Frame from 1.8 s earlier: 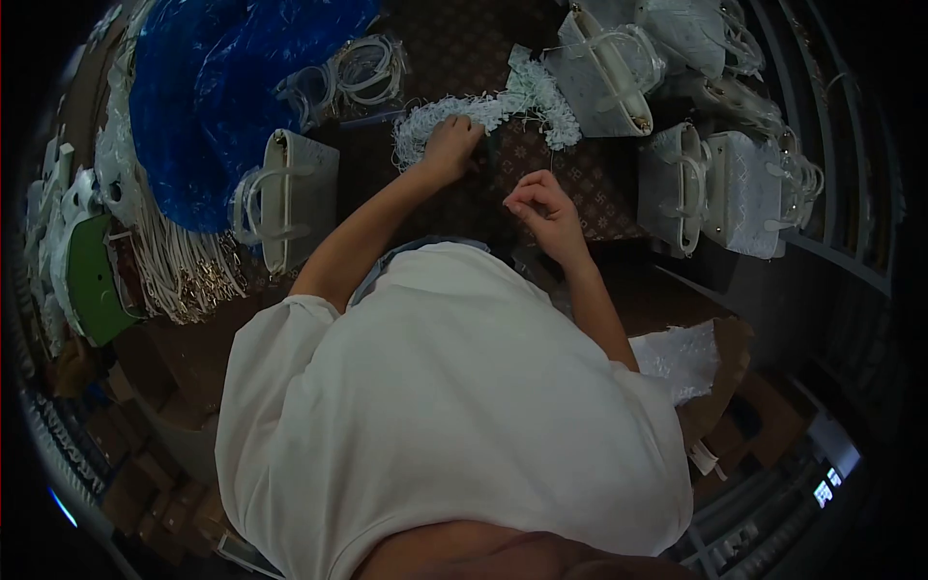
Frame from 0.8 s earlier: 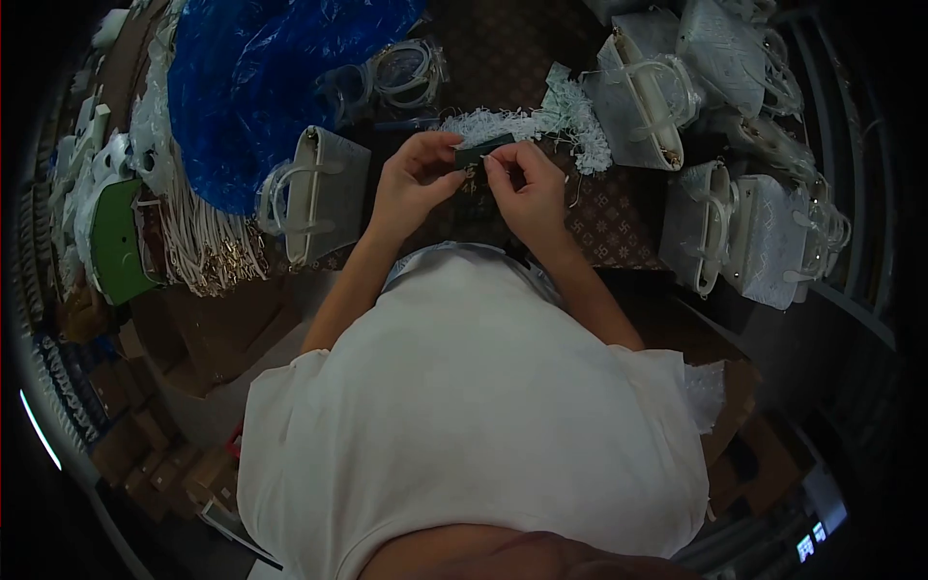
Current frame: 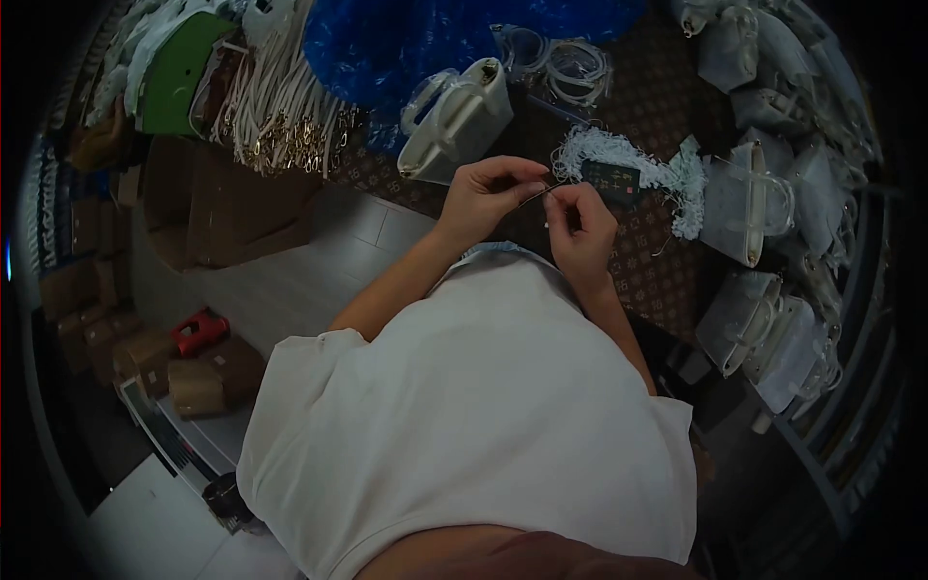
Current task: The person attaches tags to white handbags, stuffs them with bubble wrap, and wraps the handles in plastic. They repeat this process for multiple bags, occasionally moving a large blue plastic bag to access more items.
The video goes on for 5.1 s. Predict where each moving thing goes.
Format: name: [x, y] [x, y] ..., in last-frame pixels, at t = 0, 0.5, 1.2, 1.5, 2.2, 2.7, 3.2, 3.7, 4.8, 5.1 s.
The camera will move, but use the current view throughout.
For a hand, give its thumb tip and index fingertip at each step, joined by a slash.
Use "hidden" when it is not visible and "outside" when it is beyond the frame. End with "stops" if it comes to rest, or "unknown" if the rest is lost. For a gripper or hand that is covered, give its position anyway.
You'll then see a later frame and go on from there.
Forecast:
white handbag: [457, 123] [457, 123] [457, 123] [459, 111] [457, 119] [457, 119] [457, 119] [457, 119] [674, 71] [719, 85]
dark green hang tag: [534, 194] [472, 179] [442, 179] [447, 180] [455, 182] [451, 193] [451, 193] [468, 157] hidden hidden
white tag string: [548, 188] [480, 184] [468, 139] [470, 147] [474, 163] [454, 166] [451, 168] [457, 171] hidden hidden
left hand: [534, 189]/[540, 170] [468, 174]/[471, 160] [429, 175]/[430, 167] [432, 145]/[437, 142] [446, 186]/[448, 184] [452, 180]/[454, 176] [454, 182]/[453, 169] [451, 182]/[457, 170] [399, 148]/[406, 152] outside
right hand: [548, 201]/[555, 202] [486, 183]/[485, 181] [476, 147]/[477, 148] [453, 136]/[454, 131] [481, 160]/[483, 156] [472, 187]/[470, 181] [465, 186]/[468, 181] [464, 185]/[466, 181] [705, 89]/[720, 79] [760, 123]/[767, 117]

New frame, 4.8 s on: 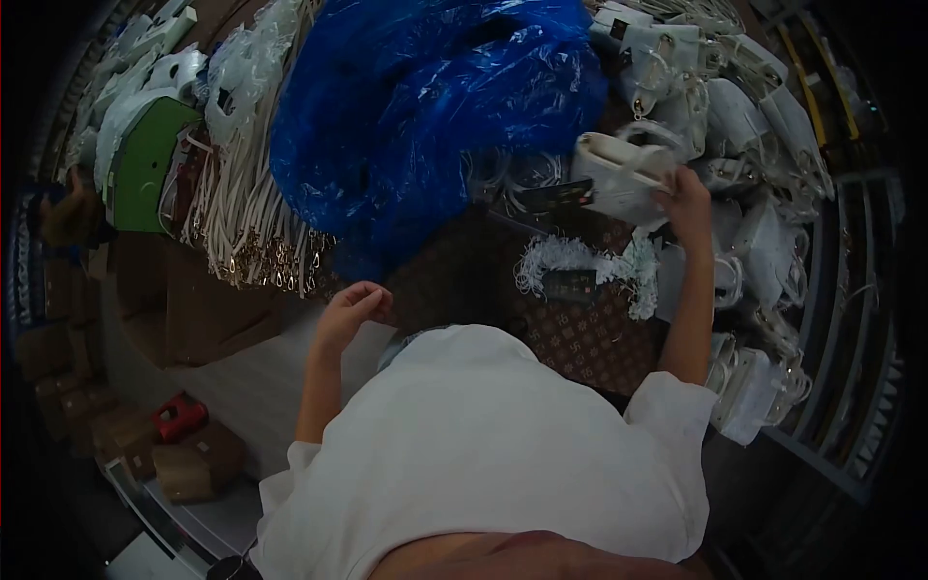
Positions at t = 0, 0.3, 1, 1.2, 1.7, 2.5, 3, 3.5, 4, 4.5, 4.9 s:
white handbag: [626, 177] [668, 168] stops
white handbag: hidden hidden [387, 31] [383, 28] [382, 32] [479, 308] [480, 306] [467, 304] [437, 296] [442, 290] [452, 290]
large blue plastic bag: [428, 109] [428, 109] [435, 132] [436, 119] [424, 149] stops
small white sachet: hidden hidden hidden hidden hidden [641, 253] [625, 218] hidden hidden hidden hidden
left hand: [377, 291]/[383, 293] [369, 106]/[375, 102] [378, 12]/outside [423, 26]/[436, 5] [346, 31]/[351, 11] [430, 300]/[427, 283] [456, 317]/[460, 283] [453, 325]/[458, 293] [430, 313]/[424, 305] [416, 305]/[432, 276] [420, 304]/[435, 264]
right hand: [656, 195]/[671, 183] [708, 203]/[715, 194] [508, 122]/[510, 94] [500, 105]/[502, 80] [642, 251]/[642, 244] [628, 261]/[630, 257] [629, 219]/[637, 218] [474, 320]/[466, 314] [445, 326]/[453, 313] [566, 184]/[583, 183] [555, 196]/[580, 194]

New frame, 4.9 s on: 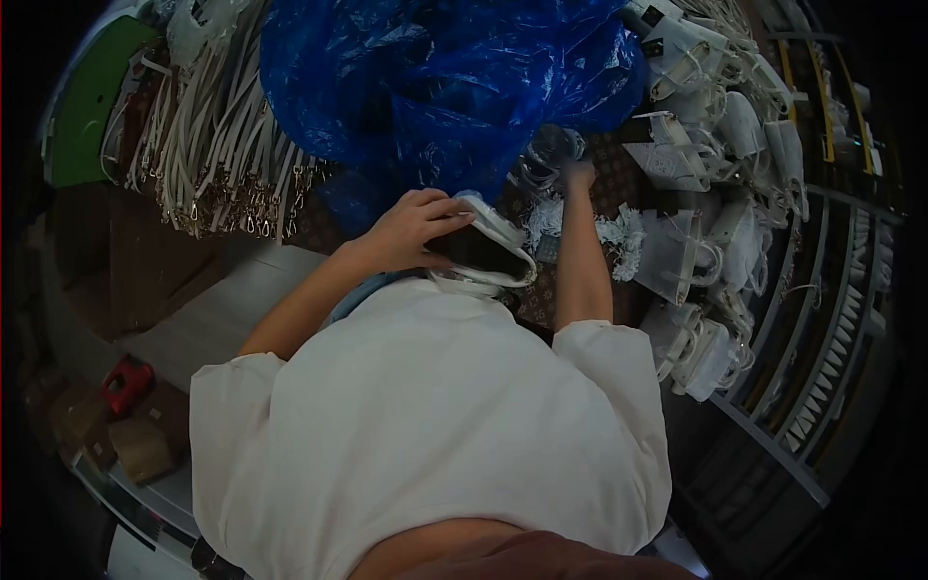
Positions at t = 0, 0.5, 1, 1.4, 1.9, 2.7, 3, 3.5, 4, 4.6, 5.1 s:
coiled white strap in clear packet: [551, 157] [625, 213] hidden hidden hidden hidden hidden hidden hidden hidden hidden
bubble wrap sheet: hidden hidden hidden hidden hidden outside [152, 15] [138, 210] [338, 126] [396, 159] [330, 246]
left hand: [446, 261]/[472, 220] [444, 264]/[473, 211] [442, 270]/[468, 207] [443, 269]/[468, 211] [444, 269]/[470, 212] [204, 35]/[200, 40] [103, 119]/[97, 94] [189, 301]/[146, 286] [300, 314]/[214, 257] [358, 236]/[354, 202] [279, 275]/[310, 224]
right hand: [562, 154]/[584, 157] [658, 236]/[664, 226] [458, 246]/[450, 230] [465, 262]/[449, 241] [468, 252]/[463, 242] [538, 223]/[536, 210] [309, 78]/outside [174, 190]/[176, 143] [402, 154]/[377, 123] [429, 192]/[441, 165] [392, 263]/[390, 261]

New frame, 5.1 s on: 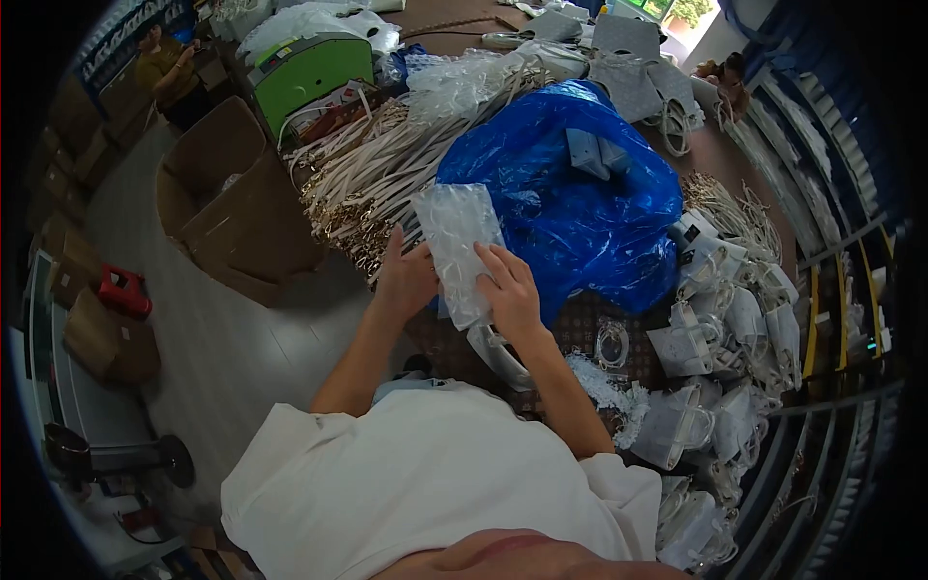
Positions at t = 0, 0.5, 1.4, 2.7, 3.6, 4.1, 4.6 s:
bubble wrap sheet: [461, 249] [539, 267] [517, 351] hidden hidden hidden hidden
left hand: [427, 240]/[455, 234] [534, 279]/[530, 256] [492, 352]/[534, 298] [494, 342]/[496, 339] [482, 342]/[487, 336] [488, 343]/[493, 337] [472, 353]/[476, 347]
right hand: [485, 285]/[487, 281] [536, 301]/[562, 242] [535, 370]/[532, 344] [489, 351]/[488, 334] [488, 355]/[485, 343] [491, 339]/[487, 346] [483, 350]/[483, 349]

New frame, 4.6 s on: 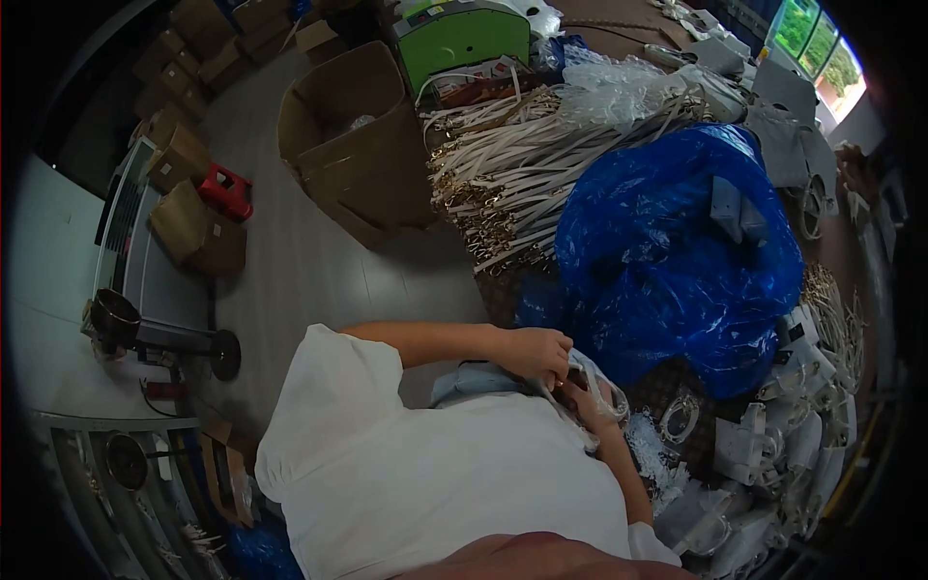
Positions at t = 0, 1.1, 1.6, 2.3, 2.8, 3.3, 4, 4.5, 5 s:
white handbag: [583, 397] [597, 388] [601, 393] [607, 394] [609, 398] [610, 392] stops
dark green hang tag: hidden hidden hidden hidden [620, 459] [620, 459] [620, 459] [606, 447] [616, 434]
left hand: [550, 386]/[556, 382] [557, 398]/[566, 389] [560, 398]/[565, 392] [556, 401]/[564, 393] [602, 370]/[605, 379] [590, 388]/[614, 368] [624, 475]/[637, 481] [618, 468]/[627, 465] [641, 459]/[642, 456]
right hand: [561, 384]/[561, 382] [596, 392]/[601, 382] [596, 404]/[593, 390] [683, 409]/[676, 407] [631, 415]/[635, 402] [590, 432]/[597, 418] [620, 489]/[616, 496] [614, 521]/[621, 517] [686, 523]/[685, 520]

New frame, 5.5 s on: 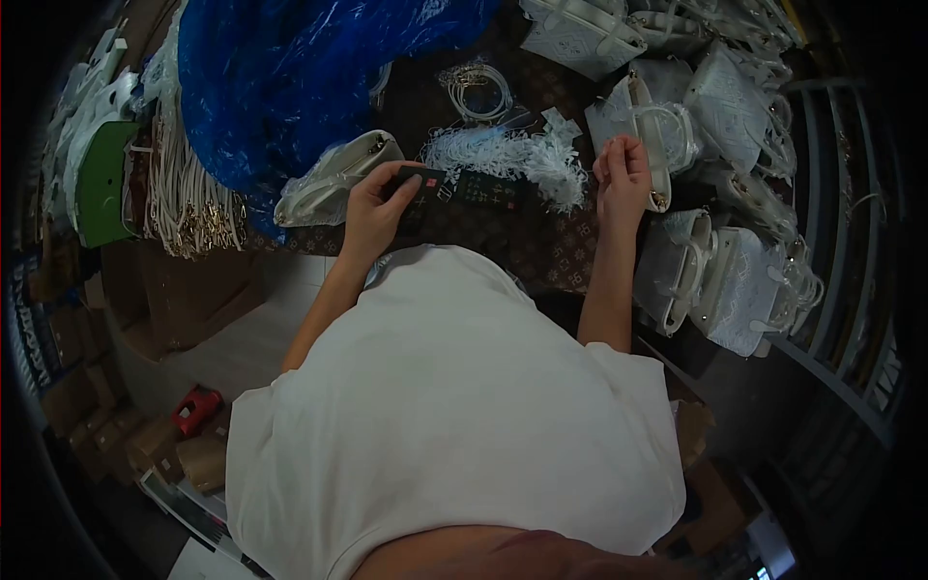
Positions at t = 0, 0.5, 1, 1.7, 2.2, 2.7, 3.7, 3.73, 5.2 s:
dark green hang tag: [425, 183] [399, 187] [405, 190] [429, 195] [426, 193] [410, 202] [352, 214] [352, 213] hidden
white tag string: hidden hidden [535, 182] [536, 211] [529, 196] [413, 203] [312, 239] [308, 235] hidden
bundle of white tag strings: [486, 151] [465, 152] [477, 155] stops
left hand: [417, 178]/[422, 168] [405, 192]/[406, 185] [406, 194]/[408, 187] [431, 200]/[434, 193] [425, 198]/[430, 189] [400, 216]/[408, 197] [299, 238]/[292, 236] [299, 240]/[292, 237] [300, 210]/[299, 209]
right hand: [616, 141]/[611, 143] [486, 177]/[494, 172] [560, 195]/[564, 195] [537, 216]/[540, 210] [555, 186]/[549, 190] [417, 210]/[422, 208] [322, 234]/[321, 222] [318, 237]/[316, 226] [318, 207]/[323, 204]

